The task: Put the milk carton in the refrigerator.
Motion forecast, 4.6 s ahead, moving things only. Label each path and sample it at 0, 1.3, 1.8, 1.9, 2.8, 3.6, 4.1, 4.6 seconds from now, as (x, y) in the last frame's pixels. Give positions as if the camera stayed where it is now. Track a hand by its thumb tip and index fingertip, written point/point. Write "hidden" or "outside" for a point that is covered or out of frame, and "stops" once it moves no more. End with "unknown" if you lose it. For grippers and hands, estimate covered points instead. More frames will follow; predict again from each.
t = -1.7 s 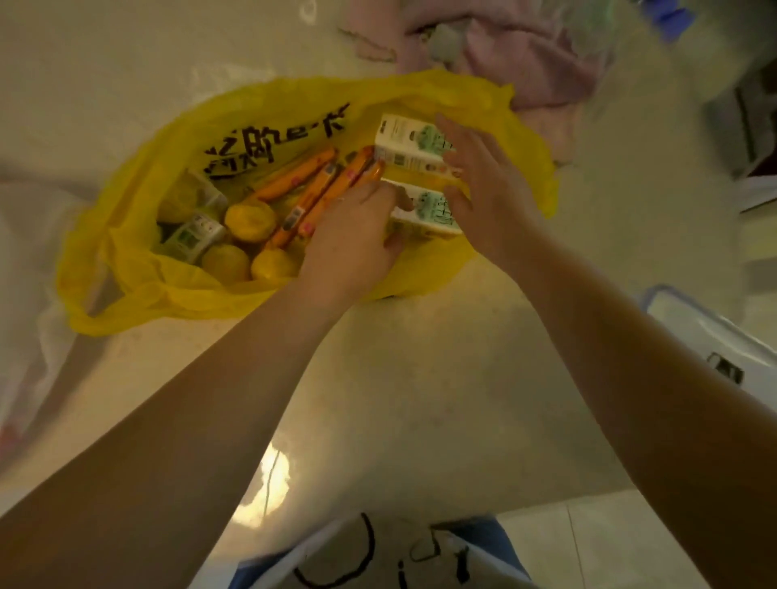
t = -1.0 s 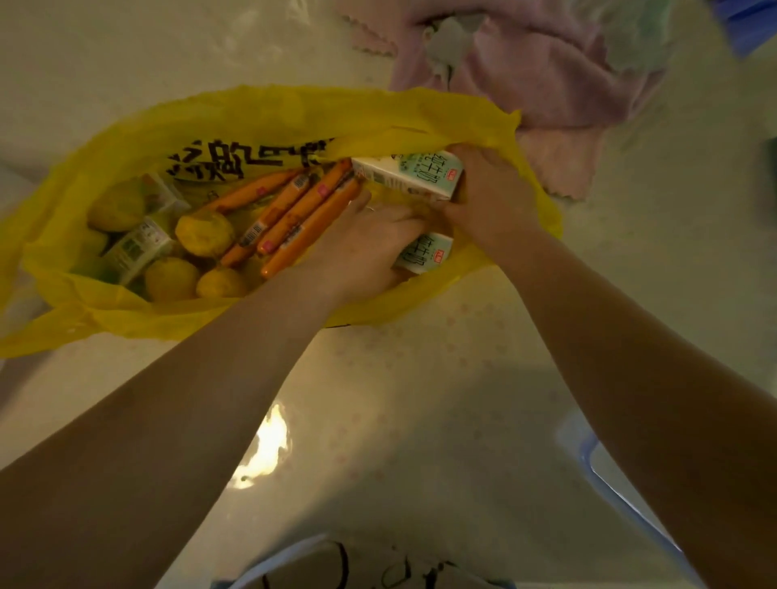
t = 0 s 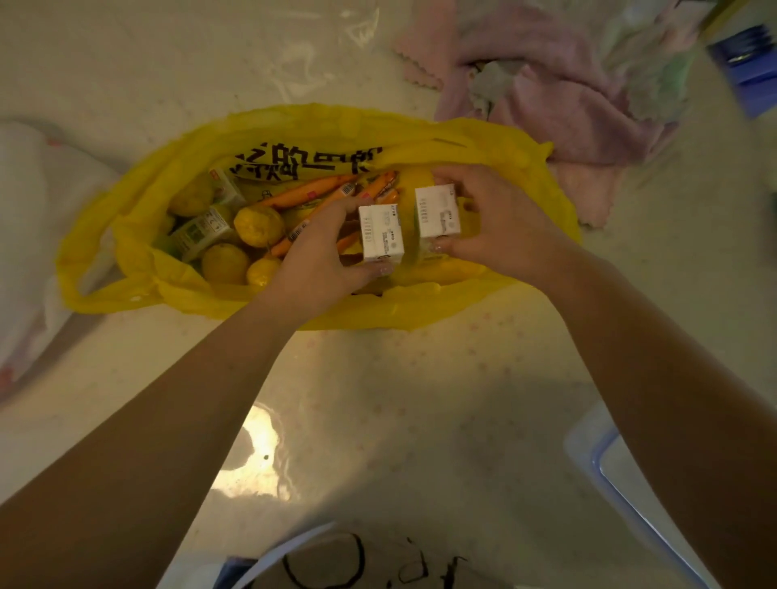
white and green milk carton: (380, 237) outside outside outside hidden hidden hidden hidden
white and green milk carton: (437, 219) outside outside outside outside hidden hidden hidden
left hand: (390, 263)/(373, 200) outside outside outside unknown
right hand: (430, 250)/(431, 175) outside outside outside unknown

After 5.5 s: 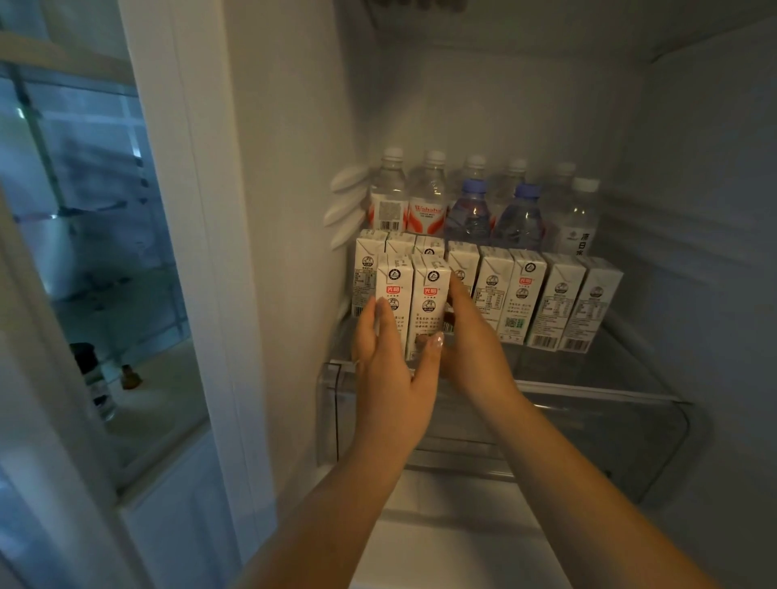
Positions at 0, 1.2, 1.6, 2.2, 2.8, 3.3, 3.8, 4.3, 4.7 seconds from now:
white and green milk carton: (393, 298) (361, 273) (358, 290) hidden hidden hidden hidden hidden hidden
white and green milk carton: (427, 304) (394, 279) (392, 287) hidden hidden hidden hidden hidden hidden
left hand: (433, 334)/(382, 292) (404, 299)/(356, 264) (417, 372)/(399, 314) outside unknown
right hand: (411, 333)/(429, 268) (386, 309)/(415, 245) (449, 374)/(466, 310) outside unknown

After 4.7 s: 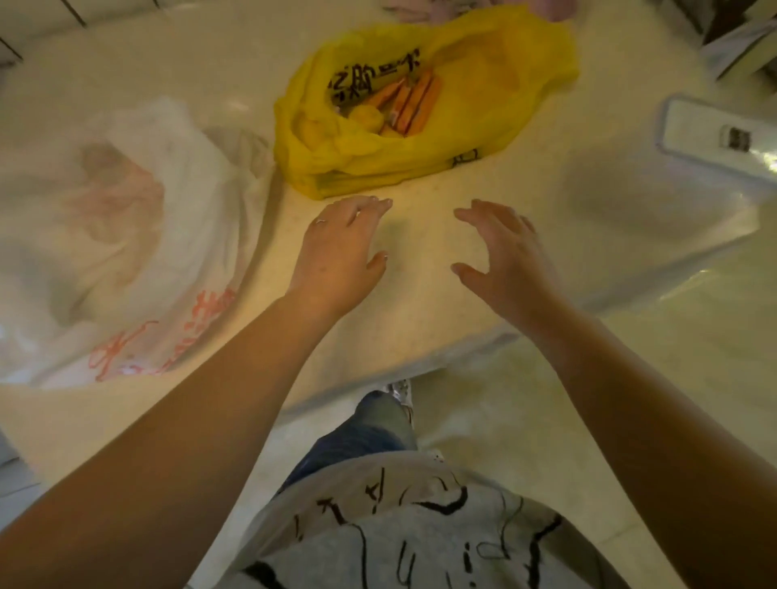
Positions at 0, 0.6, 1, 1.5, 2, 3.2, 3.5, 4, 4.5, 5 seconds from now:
white and green milk carton: hidden hidden (338, 132) (338, 132) (331, 132) (334, 122) (331, 79) (324, 118) (286, 69) (168, 254)
white and green milk carton: hidden hidden (356, 68) (356, 68) (316, 87) (326, 53) (344, 9) (338, 25) outside (279, 84)
left hand: (383, 248)/(384, 195) (372, 124)/(359, 76) (368, 119)/(335, 52) (332, 135)/(266, 54) (329, 133)/(311, 110) (346, 116)/(316, 103) (334, 78)/(307, 73) (330, 117)/(302, 90) (285, 62)/(248, 58) (167, 247)/(90, 265)
right hand: (455, 266)/(460, 210) (426, 127)/(419, 80) (385, 89)/(356, 67) (338, 101)/(297, 92) (333, 126)/(308, 118) (346, 101)/(323, 68) (349, 65)/(324, 26) (343, 89)/(314, 44) (341, 29)/outside (258, 163)/(196, 89)

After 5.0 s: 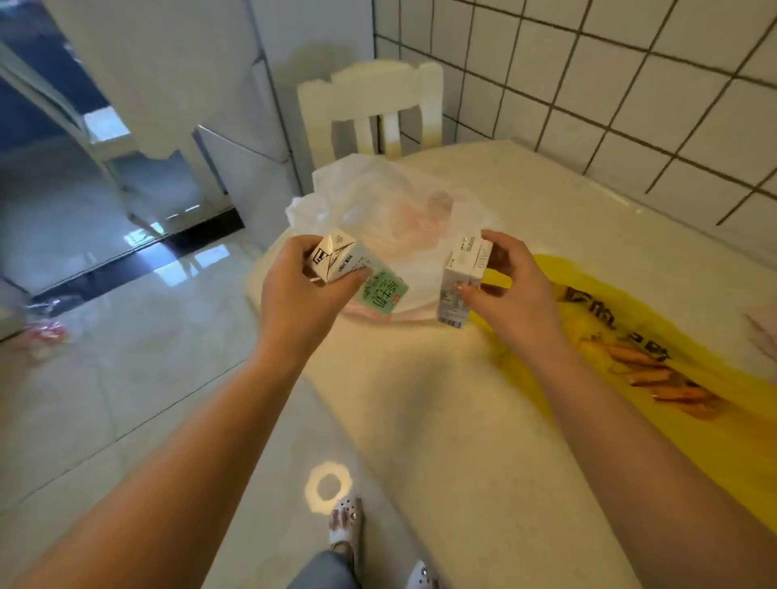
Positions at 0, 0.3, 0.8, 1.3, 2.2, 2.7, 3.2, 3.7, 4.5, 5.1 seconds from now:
white and green milk carton: (359, 273) (171, 320) outside outside outside outside outside outside outside outside
white and green milk carton: (464, 279) (225, 299) outside outside outside outside outside outside stops
left hand: (364, 271)/(336, 245) (177, 306)/(149, 280) outside outside outside outside outside outside outside outside
right hand: (456, 289)/(477, 235) (267, 303)/(276, 242) (1, 290)/(12, 238) outside outside outside outside outside stops

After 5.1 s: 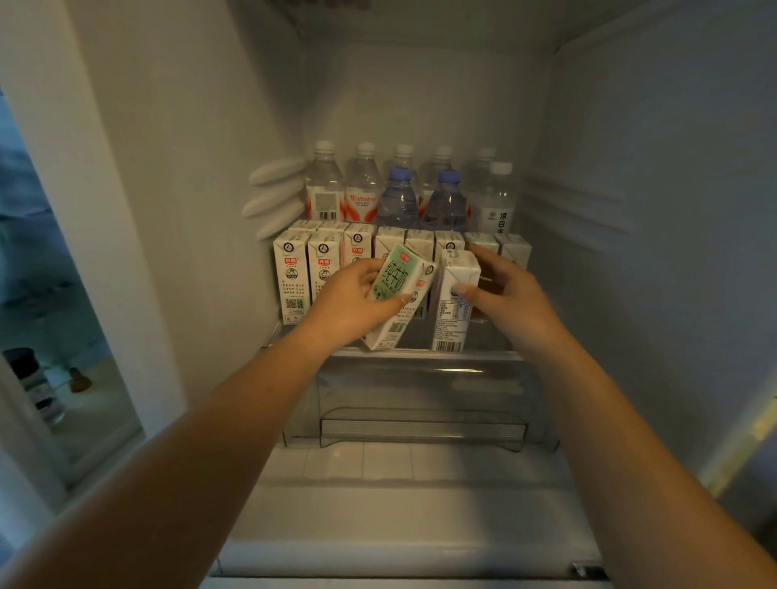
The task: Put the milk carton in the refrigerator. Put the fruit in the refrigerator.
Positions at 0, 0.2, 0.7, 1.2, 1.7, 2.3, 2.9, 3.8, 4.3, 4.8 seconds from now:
white and green milk carton: (398, 295) (400, 296) (391, 296) (376, 297) (359, 285) (357, 284) (355, 287) hidden hidden hidden
white and green milk carton: (454, 300) (446, 300) (432, 294) (410, 291) (391, 285) (387, 282) (389, 286) hidden hidden hidden
left hand: (408, 299)/(395, 265) (402, 302)/(386, 257) (403, 304)/(404, 223) (377, 315)/(377, 238) (362, 302)/(361, 229) (354, 298)/(355, 231) (341, 416)/(323, 350) outside unknown
right hand: (455, 290)/(464, 244) (449, 289)/(456, 243) (432, 282)/(442, 237) (404, 314)/(408, 263) (385, 312)/(400, 253) (383, 308)/(399, 252) (377, 381)/(382, 328) unknown

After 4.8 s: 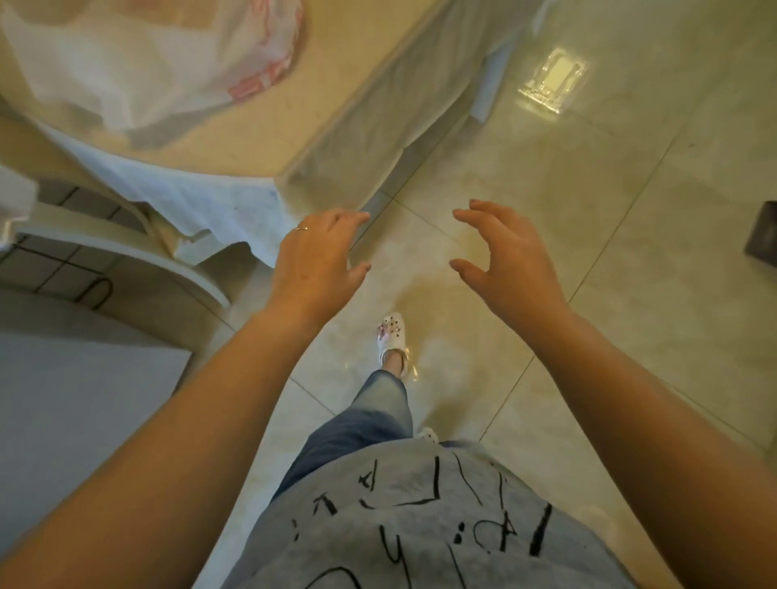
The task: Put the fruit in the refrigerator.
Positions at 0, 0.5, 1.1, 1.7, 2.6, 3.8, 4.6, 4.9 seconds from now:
left hand: (368, 261)/(361, 211) (384, 22)/outside outside outside outside outside outside unknown
right hand: (452, 259)/(458, 209) (464, 5)/outside outside outside outside outside outside unknown

